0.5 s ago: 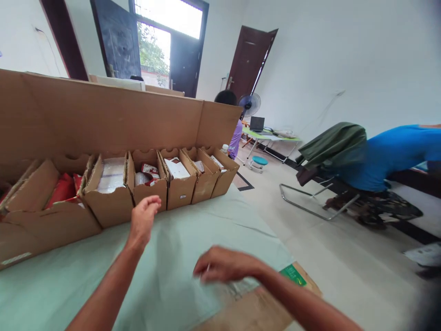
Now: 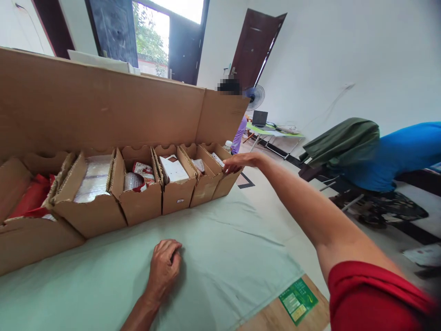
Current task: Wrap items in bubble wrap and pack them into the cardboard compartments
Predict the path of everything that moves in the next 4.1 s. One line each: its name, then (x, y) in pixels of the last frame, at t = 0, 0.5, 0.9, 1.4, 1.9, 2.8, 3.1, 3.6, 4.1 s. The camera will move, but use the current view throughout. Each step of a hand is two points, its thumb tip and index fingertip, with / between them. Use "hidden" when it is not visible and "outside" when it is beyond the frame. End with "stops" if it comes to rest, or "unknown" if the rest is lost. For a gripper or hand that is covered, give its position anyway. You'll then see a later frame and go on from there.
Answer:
bunch of bubble wrap pieces: hidden hidden (244, 182) (150, 292) (157, 268) (155, 312) (153, 315) outside (146, 318)
bubble wrap piece: (198, 165) (198, 165) (198, 165) (199, 164) (204, 146) hidden hidden hidden hidden
left hand: (176, 252)/(184, 249) (177, 251)/(184, 248) (171, 240)/(173, 227) (145, 271)/(146, 273) (130, 292)/(135, 293) (135, 303)/(147, 287) (132, 302)/(143, 291) outside/(122, 324) (110, 324)/(130, 286)
right hand: (222, 169)/(226, 175) (214, 160)/(215, 156) (255, 177)/(249, 181) (202, 157)/(199, 154) (219, 159)/(215, 162) unknown

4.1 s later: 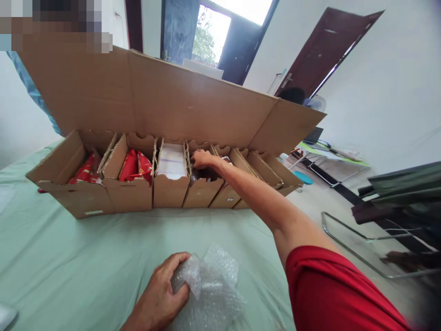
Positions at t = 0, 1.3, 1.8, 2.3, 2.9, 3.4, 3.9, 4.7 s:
bunch of bubble wrap pieces: (208, 292) (198, 300) (196, 300) (194, 294) (192, 303) (188, 291) (190, 304) (189, 287)
bubble wrap piece: (172, 160) (188, 158) hidden hidden hidden hidden hidden hidden
left hand: (180, 284)/(192, 261) (169, 304)/(185, 280) (168, 290)/(161, 239) (163, 294)/(174, 259) (160, 300)/(165, 254) (164, 294)/(163, 246) (160, 292)/(160, 253) unknown
right hand: (197, 166)/(193, 163) (203, 168)/(198, 169) (147, 170)/(145, 177) unknown

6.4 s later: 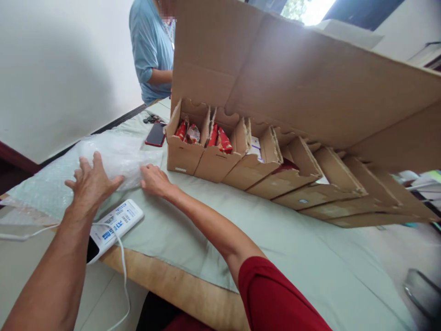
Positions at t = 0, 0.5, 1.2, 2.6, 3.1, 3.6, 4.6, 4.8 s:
cardboard bin with Super Meal box: (396, 198) (396, 198) (396, 198) (396, 198) (396, 198) (308, 254) (297, 241) (300, 241)
left hand: (125, 167)/(96, 153) (208, 235)/(197, 203) (275, 264)/(278, 249) (282, 284)/(288, 260) (297, 307)/(303, 275) (313, 294)/(293, 252) (283, 258)/(261, 230) (280, 256)/(263, 230)
right hand: (143, 182)/(140, 176) (241, 265)/(234, 253) (427, 254)/(439, 232) (400, 209)/(395, 209) outside/(431, 222) outside/(374, 284) (365, 215)/(371, 213) (372, 219)/(381, 208)

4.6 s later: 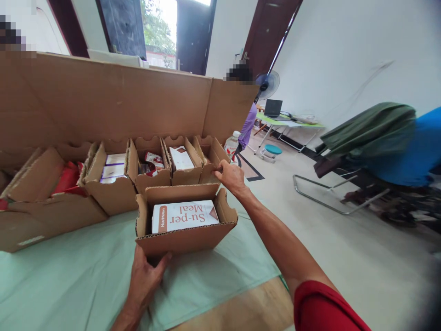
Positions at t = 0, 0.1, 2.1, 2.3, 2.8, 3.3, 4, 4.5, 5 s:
cardboard bin with Super Meal box: (185, 221) (184, 220) (157, 198) stops
bubble wrap sheet: hidden hidden hidden hidden hidden hidden (41, 290) outside outside
right hand: (214, 171)/(218, 167) (216, 171)/(218, 161) (201, 218)/(196, 212) (189, 230)/(184, 230) outside outside (74, 266)/(90, 268) outside outside

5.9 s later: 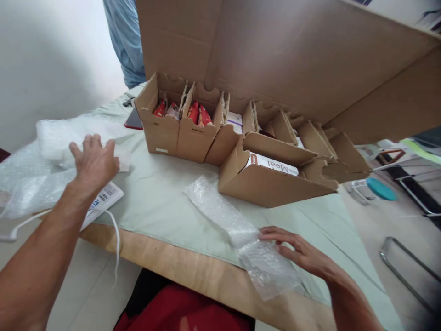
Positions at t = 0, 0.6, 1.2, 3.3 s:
bubble wrap sheet: (241, 234) (236, 226) (273, 295) (229, 246)
left hand: (120, 152)/(119, 147) (201, 226)/(205, 213) (215, 229)/(212, 228) (148, 228)/(147, 208)
right hand: (274, 243)/(261, 240) (252, 254)/(245, 245) (308, 253)/(295, 251) (294, 256)/(295, 243)

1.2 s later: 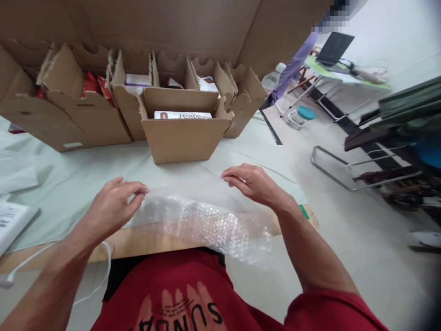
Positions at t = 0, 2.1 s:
bubble wrap sheet: (203, 219) (183, 202)
left hand: (143, 193)/(147, 194) (65, 223)/(62, 206)
right hand: (223, 176)/(218, 179) (227, 185)/(232, 175)

